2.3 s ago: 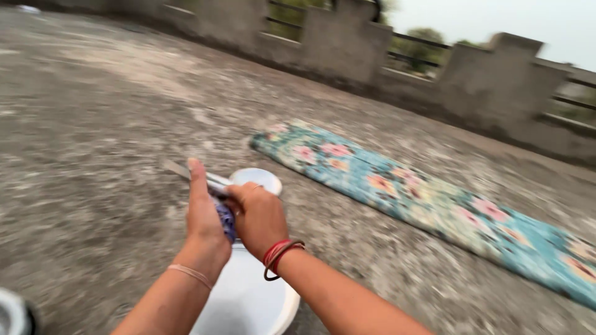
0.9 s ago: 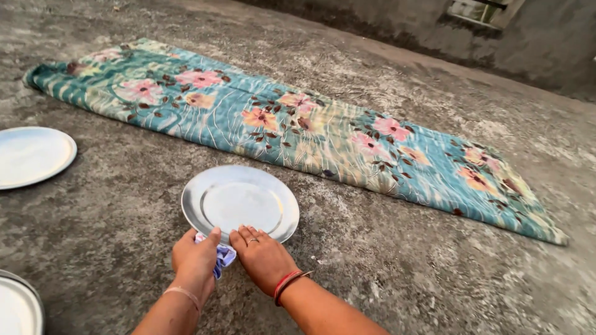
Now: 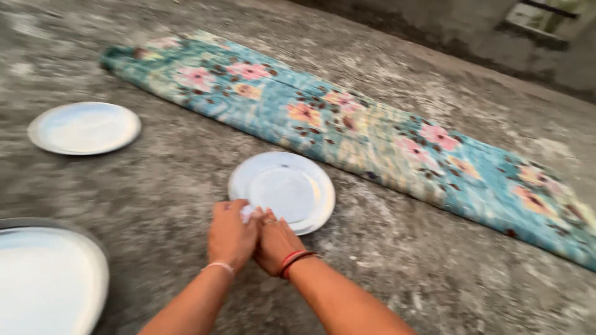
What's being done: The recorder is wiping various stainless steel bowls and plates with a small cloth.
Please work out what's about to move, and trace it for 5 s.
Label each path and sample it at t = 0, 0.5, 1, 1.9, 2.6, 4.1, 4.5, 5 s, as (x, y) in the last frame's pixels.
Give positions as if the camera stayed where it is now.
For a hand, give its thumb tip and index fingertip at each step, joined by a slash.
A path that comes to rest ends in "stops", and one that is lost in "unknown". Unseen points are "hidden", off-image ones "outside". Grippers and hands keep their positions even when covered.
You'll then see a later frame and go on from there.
small purple and white cloth: (248, 213) (74, 243) outside outside outside hidden outside outside
large flat steel plate: (39, 284) (39, 284) (39, 284) (19, 323) outside outside outside outside
left hand: (252, 213)/(242, 203) (78, 250)/(75, 230) outside outside outside unknown
right hand: (251, 245)/(251, 211) (93, 275)/(95, 233) outside/(52, 275) outside/(55, 272) (50, 278)/(86, 232) outside outside outside

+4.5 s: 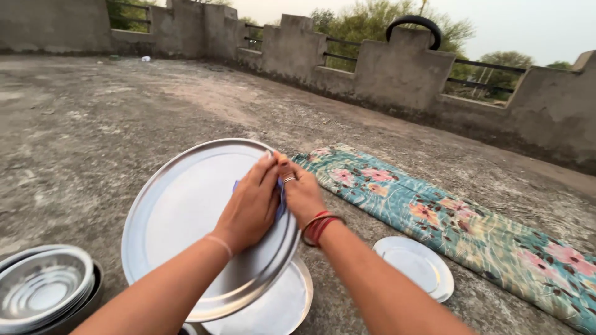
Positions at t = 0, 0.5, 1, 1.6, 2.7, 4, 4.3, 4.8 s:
small purple and white cloth: (277, 197) (216, 180) (267, 162) (213, 171) (279, 177) (261, 177) (321, 196) (289, 143)
large flat steel plate: (212, 229) (236, 195) (200, 239) (247, 182) (260, 183) (304, 163) (293, 172) (245, 204)
left hand: (275, 190)/(278, 162) (222, 188)/(193, 164) (270, 170)/(260, 138) (220, 175)/(185, 155) (270, 195)/(272, 179) (260, 180)/(247, 171) (306, 198)/(312, 197) (289, 150)/(273, 130)
right hand: (283, 162)/(272, 160) (308, 161)/(306, 144) (277, 160)/(270, 151) (327, 157)/(318, 159) (343, 169)/(333, 172) (375, 156)/(364, 171) (363, 159)/(361, 176) (323, 146)/(307, 161)

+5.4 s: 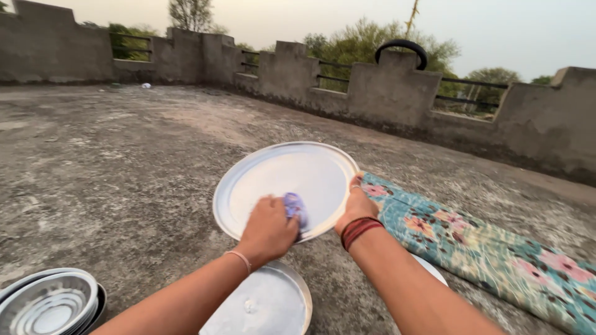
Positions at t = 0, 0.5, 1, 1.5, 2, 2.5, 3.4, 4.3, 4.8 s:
small purple and white cloth: (294, 207) (291, 172) (251, 189) (322, 212) (273, 162) (248, 192) (337, 193) (239, 156) (291, 246)
large flat steel plate: (287, 192) (250, 242) (288, 199) (268, 206) (256, 229) (290, 194) (272, 209) (287, 203) (303, 198)
left hand: (296, 215)/(276, 203) (293, 178)/(275, 151) (252, 201)/(235, 189) (319, 208)/(334, 195) (263, 172)/(263, 151) (238, 205)/(231, 199) (330, 196)/(343, 186) (243, 176)/(236, 161) (293, 238)/(303, 235)
right hand: (359, 173)/(351, 191) (325, 184)/(310, 201) (355, 175)/(341, 185) (346, 172)/(332, 184) (334, 174)/(316, 188) (364, 167)/(345, 181) (354, 180)/(341, 191) (367, 171)/(341, 182) (376, 177)/(363, 188)

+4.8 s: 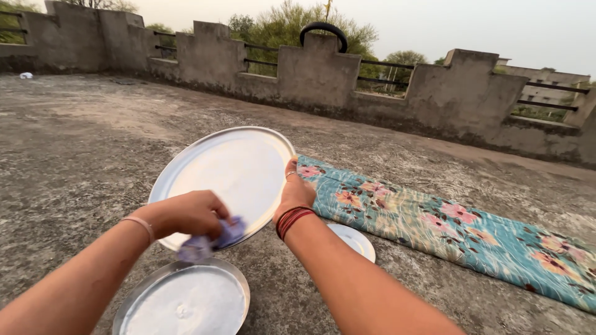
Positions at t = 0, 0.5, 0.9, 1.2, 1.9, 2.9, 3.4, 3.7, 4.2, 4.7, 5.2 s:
small purple and white cloth: (214, 239) (219, 164) (217, 203) (214, 235) (188, 181) (195, 193) (233, 154) (182, 169) (240, 191) (213, 151) (234, 187)
large flat steel plate: (223, 188) (181, 229) (199, 206) (247, 190) (244, 196) (210, 178) (194, 212) (192, 226) (215, 181) (192, 227) (198, 197)
left hand: (214, 231)/(227, 226) (214, 187)/(225, 154) (146, 214)/(140, 196) (217, 230)/(207, 230) (209, 166)/(212, 162) (194, 196)/(192, 187) (234, 171)/(241, 144) (184, 152)/(175, 133) (235, 200)/(244, 192) (216, 158)/(207, 136) (230, 202)/(227, 172)
right hand: (295, 157)/(285, 169) (249, 167)/(241, 180) (268, 161)/(255, 173) (308, 164)/(297, 177) (278, 173)/(298, 176) (259, 144)/(254, 143) (254, 152)/(230, 159) (252, 152)/(225, 174) (296, 146)/(261, 148) (258, 151)/(226, 171) (268, 145)/(237, 153)

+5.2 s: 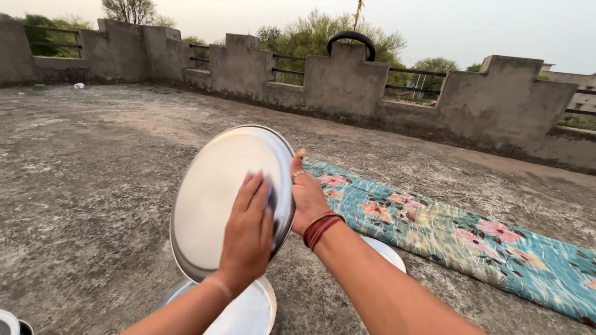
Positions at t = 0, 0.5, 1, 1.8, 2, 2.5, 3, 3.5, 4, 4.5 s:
small purple and white cloth: (270, 195) (247, 193) (259, 192) (238, 203) (191, 186) (171, 187) (165, 166) (220, 168) (241, 160) (206, 161)
large flat steel plate: (234, 203) (236, 241) (240, 227) (228, 237) (229, 240) (216, 237) (220, 206) (193, 220) (195, 219) (204, 224)
left hand: (266, 210)/(264, 180) (245, 169)/(252, 149) (257, 170)/(253, 160) (233, 165)/(243, 154) (168, 151)/(181, 171) (154, 148)/(158, 160) (143, 132)/(148, 166) (222, 128)/(209, 152) (230, 154)/(223, 127) (205, 162)/(187, 157)
right hand: (304, 154)/(272, 161) (263, 170)/(246, 184) (258, 168)/(245, 170) (250, 161)/(239, 181) (251, 156)/(240, 185) (266, 158)/(242, 181) (290, 163)/(289, 175) (235, 196)/(237, 176) (254, 145)/(242, 159) (281, 149)/(267, 175)

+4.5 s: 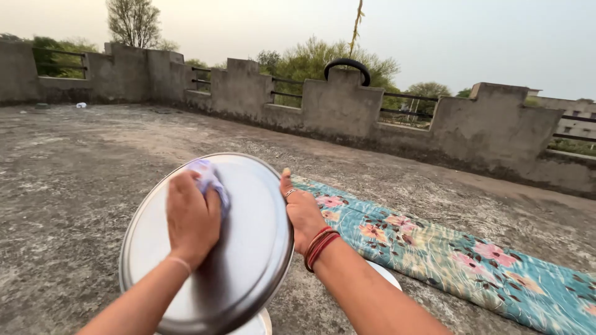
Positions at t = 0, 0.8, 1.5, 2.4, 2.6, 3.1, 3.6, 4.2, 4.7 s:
small purple and white cloth: (210, 182) (232, 202) (201, 205) (208, 205) (214, 221) (222, 195) (137, 194) (244, 196) (172, 190)
large flat steel plate: (207, 244) (246, 211) (229, 239) (228, 228) (247, 218) (241, 211) (224, 188) (213, 216) (232, 210)
left hand: (209, 183)/(192, 179) (235, 196)/(217, 185) (204, 199)/(185, 187) (209, 198)/(196, 195) (216, 215)/(204, 219) (221, 189)/(229, 185) (169, 185)/(157, 182) (275, 214)/(272, 183) (202, 193)/(175, 176)
right hand: (283, 172)/(268, 196) (320, 168)/(298, 180) (290, 175)/(276, 196) (293, 178)/(278, 188) (310, 184)/(299, 195) (290, 185)/(283, 196) (291, 196)/(290, 200) (284, 174)/(269, 181) (299, 170)/(279, 182)

